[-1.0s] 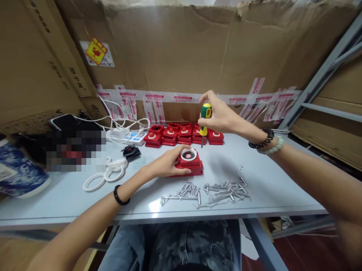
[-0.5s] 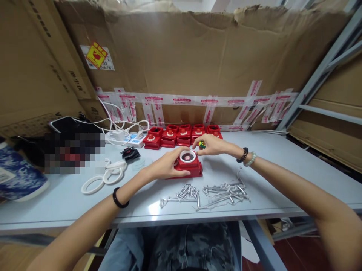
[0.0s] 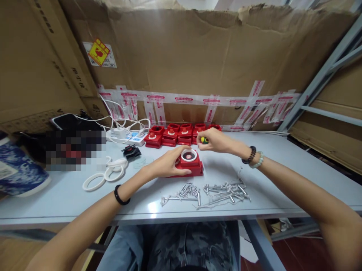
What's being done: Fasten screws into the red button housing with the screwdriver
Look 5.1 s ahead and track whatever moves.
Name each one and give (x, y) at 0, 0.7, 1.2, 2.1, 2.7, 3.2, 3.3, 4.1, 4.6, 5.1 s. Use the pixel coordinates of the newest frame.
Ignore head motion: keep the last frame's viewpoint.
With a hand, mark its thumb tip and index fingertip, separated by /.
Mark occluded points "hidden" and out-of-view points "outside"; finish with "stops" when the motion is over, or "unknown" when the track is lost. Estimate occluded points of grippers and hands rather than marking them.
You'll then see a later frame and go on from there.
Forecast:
green and yellow screwdriver: (204, 141) (206, 154) (204, 138) (200, 145) (223, 131) (235, 137) (235, 137) (233, 142) stops
red button housing cover: (189, 162) (187, 163) (188, 160) (185, 162) (189, 153) stops
red housing base plate: (189, 172) (188, 173) (190, 169) (184, 174) (192, 162) stops
white plastic ring: (188, 155) (187, 156) (191, 151) (187, 150) (187, 142) stops
left hand: (191, 173)/(193, 150) (187, 173)/(192, 151) (193, 167)/(193, 144) (186, 165)/(189, 142) (201, 170)/(211, 163) (213, 185)/(218, 186) (214, 187)/(216, 188) (197, 185)/(200, 188) (190, 196)/(193, 197) (195, 212)/(206, 192)
right hand: (202, 147)/(202, 147) (193, 157)/(198, 161) (205, 101)/(210, 120) (195, 130)/(200, 129) (220, 113)/(226, 114) (229, 122)/(236, 123) (229, 124)/(234, 125) (224, 130)/(229, 131) (222, 131)/(226, 132) (220, 133)/(224, 134)

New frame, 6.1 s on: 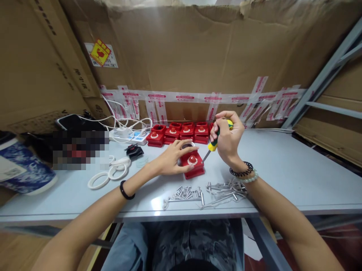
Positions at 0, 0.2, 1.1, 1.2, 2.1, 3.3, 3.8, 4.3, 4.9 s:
green and yellow screwdriver: (215, 141) (214, 141) (202, 138) (198, 137) (210, 140) (209, 138) (210, 138) (204, 136) (208, 137)
right hand: (217, 120)/(219, 118) (216, 120)/(218, 118) (196, 131)/(203, 131) (193, 129)/(206, 134) (206, 134)/(205, 130) (201, 144)/(201, 131) (203, 139)/(204, 130) (200, 138)/(208, 131) (201, 135)/(208, 130)

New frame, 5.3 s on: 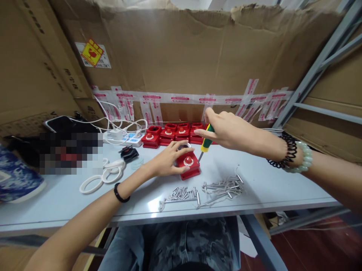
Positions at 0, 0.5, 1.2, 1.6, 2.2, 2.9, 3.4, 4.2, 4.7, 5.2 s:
green and yellow screwdriver: (208, 139) (208, 140) (206, 139) (206, 139) (208, 136) (209, 138) (201, 140) (196, 144) (199, 143) (204, 143)
red button housing cover: (188, 160) (188, 160) (188, 160) (188, 160) (188, 161) (188, 161) (187, 158) (181, 161) stops
red housing base plate: (189, 172) (190, 173) (190, 173) (190, 173) (189, 173) (190, 172) (189, 171) (181, 173) stops
white plastic ring: (183, 148) (184, 148) (184, 148) (184, 148) (183, 148) (184, 146) (184, 147) (174, 152) (173, 155) (174, 155)
left hand: (188, 169)/(195, 151) (188, 170)/(195, 151) (188, 169)/(195, 151) (188, 170)/(195, 151) (188, 169)/(195, 151) (193, 178)/(189, 175) (175, 165)/(188, 148) (180, 170)/(181, 149) (182, 170)/(178, 151) (184, 170)/(181, 153)
right hand: (201, 134)/(207, 124) (204, 144)/(197, 129) (203, 142)/(196, 125) (200, 143)/(196, 125) (204, 135)/(201, 128) (204, 133)/(203, 127) (196, 131)/(196, 127) (190, 136)/(191, 131) (194, 136)/(194, 133) (198, 134)/(202, 134)

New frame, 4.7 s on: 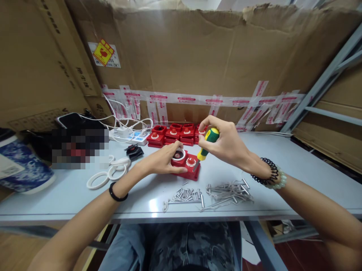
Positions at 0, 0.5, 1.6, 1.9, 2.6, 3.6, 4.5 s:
green and yellow screwdriver: (207, 145) (211, 145) (202, 147) (199, 146) (204, 144) (203, 142) (207, 144)
right hand: (202, 138)/(202, 134) (206, 135)/(210, 136) (199, 152)/(203, 145) (199, 149)/(196, 146) (199, 148)/(194, 134) (203, 152)/(193, 132) (203, 149)/(194, 129)

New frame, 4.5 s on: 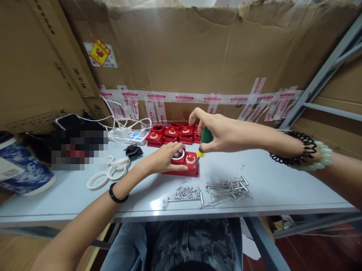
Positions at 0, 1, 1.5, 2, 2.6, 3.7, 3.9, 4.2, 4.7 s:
green and yellow screwdriver: (205, 142) (204, 141) (215, 137) (226, 133) (228, 152) (239, 174) (233, 160) (231, 168) (211, 149)
red button housing cover: (185, 160) (186, 161) (186, 160) (186, 160) (194, 145) (215, 151) (210, 148) (207, 145) (192, 144)
white plastic ring: (178, 154) hidden hidden hidden (182, 142) (199, 143) (195, 142) (190, 140) (181, 138)
left hand: (187, 168)/(185, 151) (193, 177)/(193, 161) (186, 176)/(188, 175) (184, 163)/(189, 159) (190, 155)/(191, 133) (204, 157)/(206, 130) (199, 153)/(198, 128) (193, 158)/(194, 126) (176, 137)/(184, 127)
right hand: (200, 147)/(192, 127) (201, 145)/(197, 133) (211, 141)/(212, 127) (223, 130)/(227, 121) (211, 128)/(212, 142) (218, 146)/(208, 156) (208, 164)/(198, 140) (203, 156)/(194, 139) (188, 170)/(195, 125)

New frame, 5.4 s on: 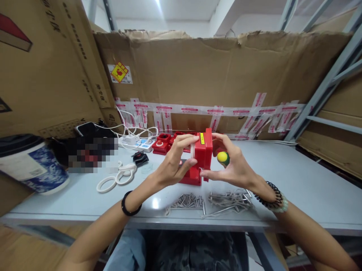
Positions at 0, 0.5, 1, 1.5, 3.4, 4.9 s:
green and yellow screwdriver: (223, 159) (224, 158) (223, 157) (226, 157) (215, 151) (218, 152)
red button housing cover: (204, 152) (204, 154) (204, 152) (208, 152) (205, 144) (208, 150)
white plastic ring: (193, 151) (195, 151) (195, 150) (198, 152) hidden (116, 165)
black button switch module: (180, 172) (180, 172) (180, 172) (180, 172) (180, 172) (179, 163)
left hand: (196, 164)/(199, 140) (193, 150)/(200, 142) (194, 153)/(197, 141) (199, 158)/(197, 140) (186, 258)/(190, 260) (177, 159)/(179, 157)
right hand: (202, 176)/(207, 136) (209, 165)/(208, 139) (205, 165)/(208, 139) (208, 175)/(207, 138) (202, 155)/(210, 133) (205, 156)/(208, 141)

